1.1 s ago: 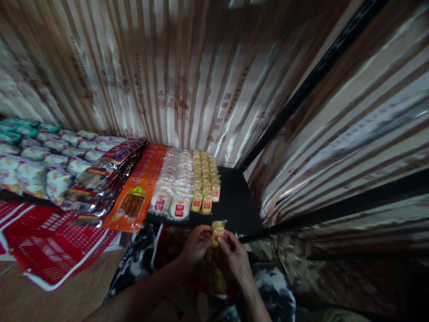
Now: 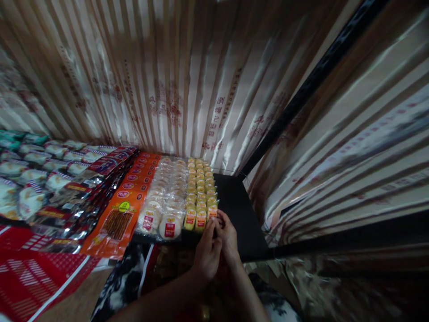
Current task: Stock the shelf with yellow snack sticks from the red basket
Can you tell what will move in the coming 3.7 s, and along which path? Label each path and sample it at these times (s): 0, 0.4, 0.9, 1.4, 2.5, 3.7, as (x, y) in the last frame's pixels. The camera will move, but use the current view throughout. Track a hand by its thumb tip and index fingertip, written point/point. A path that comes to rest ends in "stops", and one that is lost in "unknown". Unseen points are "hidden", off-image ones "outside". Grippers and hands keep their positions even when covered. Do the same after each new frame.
yellow snack packet: (212, 215) (212, 216) (211, 217) (209, 208) stops
left hand: (218, 239)/(215, 222) (219, 239)/(216, 224) (201, 248)/(201, 225) (208, 246)/(200, 224) (214, 235)/(214, 219) (215, 230)/(215, 217)
right hand: (214, 218)/(214, 211) (215, 220)/(215, 214) (228, 210)/(227, 201) (216, 202)/(217, 196) (223, 186)/(211, 181) (223, 170)/(214, 168)

